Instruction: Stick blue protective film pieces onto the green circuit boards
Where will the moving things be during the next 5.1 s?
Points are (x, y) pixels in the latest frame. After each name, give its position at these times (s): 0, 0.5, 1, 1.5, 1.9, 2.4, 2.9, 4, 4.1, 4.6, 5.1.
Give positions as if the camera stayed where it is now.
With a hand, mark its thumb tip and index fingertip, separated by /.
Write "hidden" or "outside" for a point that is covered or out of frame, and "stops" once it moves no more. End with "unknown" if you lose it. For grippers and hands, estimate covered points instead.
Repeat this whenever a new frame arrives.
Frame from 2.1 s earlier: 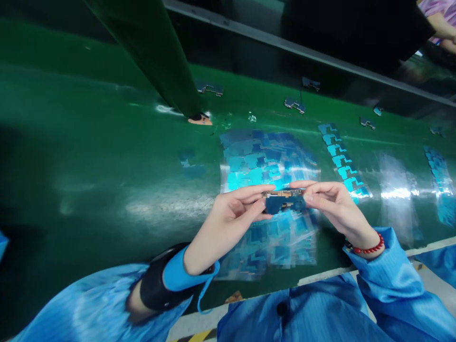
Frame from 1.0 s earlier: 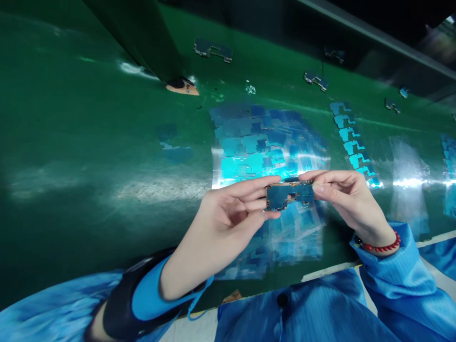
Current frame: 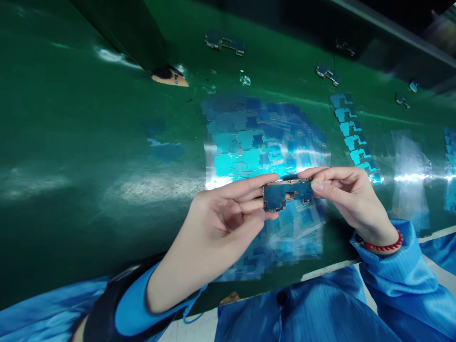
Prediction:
left hand: (281, 208)/(282, 178) (280, 209)/(282, 177) (279, 210)/(281, 177) (277, 208)/(280, 175) (281, 205)/(280, 175) (282, 201)/(279, 175) (278, 201)/(277, 175) (277, 201)/(271, 176) stops
right hand: (311, 188)/(313, 191) (312, 186)/(313, 189) (311, 186)/(312, 189) (311, 185)/(312, 188) (311, 185)/(312, 189) (309, 186)/(311, 188) (309, 185)/(310, 187) (309, 186)/(311, 188) (308, 184)/(312, 186) (308, 183)/(310, 185) (309, 182)/(312, 182)

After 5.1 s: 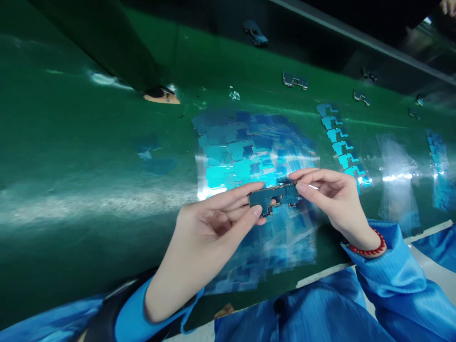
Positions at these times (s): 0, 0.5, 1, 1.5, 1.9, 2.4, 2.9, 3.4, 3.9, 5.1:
green circuit board: (274, 198) (271, 193) (271, 192) (280, 204) (274, 199) (261, 198) (266, 199) (264, 200) (263, 200) (269, 196)
blue protective film piece: (273, 195) (271, 190) (270, 189) (280, 206) (273, 202) (260, 204) (265, 204) (264, 205) (263, 205) (268, 202)
left hand: (268, 207)/(262, 185) (265, 201)/(259, 180) (258, 202)/(260, 182) (278, 217)/(278, 201) (277, 218)/(268, 220) (277, 215)/(269, 204) (280, 215)/(275, 201) (281, 216)/(276, 201) (280, 215)/(275, 205) (273, 202)/(276, 201)
right hand: (297, 189)/(299, 188) (298, 186)/(295, 180) (294, 193)/(295, 178) (293, 197)/(293, 184) (293, 198)/(289, 176) (277, 217)/(276, 182) (284, 214)/(279, 175) (284, 213)/(280, 178) (283, 213)/(277, 180) (285, 217)/(283, 183)

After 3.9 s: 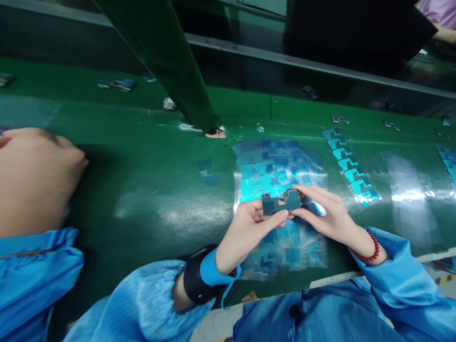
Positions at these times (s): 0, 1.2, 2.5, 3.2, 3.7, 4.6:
green circuit board: (281, 202) (285, 199) (279, 194) (289, 210) (285, 208) (283, 206)
blue protective film piece: (281, 206) (284, 203) (279, 196) (288, 212) (285, 209) (283, 207)
left hand: (293, 214)/(289, 207) (288, 201)/(290, 204) (261, 190)/(265, 187) (290, 206)/(289, 212) (280, 196)/(279, 200) (274, 194)/(274, 198)
right hand: (296, 214)/(291, 188) (298, 217)/(295, 190) (297, 207)/(291, 188) (303, 213)/(298, 193) (299, 207)/(292, 197) (299, 207)/(292, 206)

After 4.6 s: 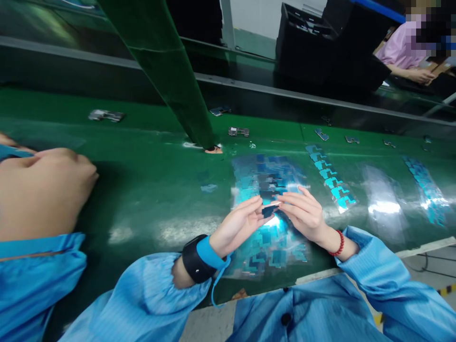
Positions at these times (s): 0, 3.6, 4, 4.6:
green circuit board: (239, 132) hidden (290, 240) (279, 245)
right hand: (284, 210)/(277, 209) (293, 208)/(289, 197) (294, 201)/(294, 202) (298, 206)/(301, 204)

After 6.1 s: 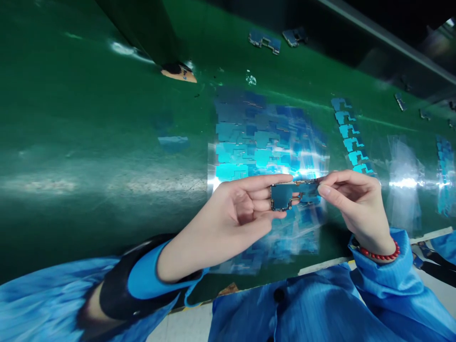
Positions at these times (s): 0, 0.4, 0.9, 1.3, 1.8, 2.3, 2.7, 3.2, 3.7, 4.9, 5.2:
left hand: (287, 218)/(301, 181) (288, 217)/(299, 180) (289, 218)/(299, 180) (290, 216)/(301, 180) (291, 208)/(296, 180) (284, 212)/(299, 180) (286, 213)/(299, 179) (284, 206)/(299, 178) (281, 206)/(300, 185) (290, 201)/(294, 177) (290, 201)/(292, 178)

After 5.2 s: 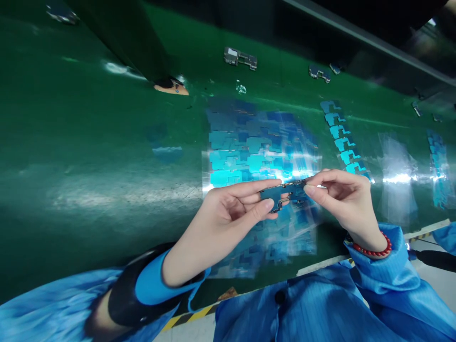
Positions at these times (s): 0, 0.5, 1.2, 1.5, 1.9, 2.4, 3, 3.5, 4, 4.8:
green circuit board: (284, 195) (283, 195) (283, 195) (285, 196) (312, 84) hidden hidden hidden hidden hidden
blue protective film piece: (283, 192) (283, 192) (282, 191) (284, 191) (312, 82) hidden hidden hidden hidden hidden
green circuit board with silver shields: (241, 59) (241, 59) (241, 59) (241, 59) (241, 59) (285, 59) (244, 146) (212, 143) (241, 173) hidden
left hand: (281, 203)/(284, 181) (284, 202)/(283, 180) (282, 202)/(281, 181) (280, 197)/(278, 177) (261, 180)/(263, 169) (253, 178)/(258, 170) (253, 162)/(254, 150) (219, 142)/(216, 133) (248, 166)/(252, 163) (256, 180)/(258, 180)
right hand: (305, 191)/(308, 190) (306, 188)/(310, 188) (306, 184)/(305, 182) (302, 188)/(299, 193) (325, 78)/(323, 83) (285, 73)/(287, 64) (254, 142)/(259, 135) (272, 174)/(269, 159) (293, 169)/(281, 159) (291, 190)/(277, 174)

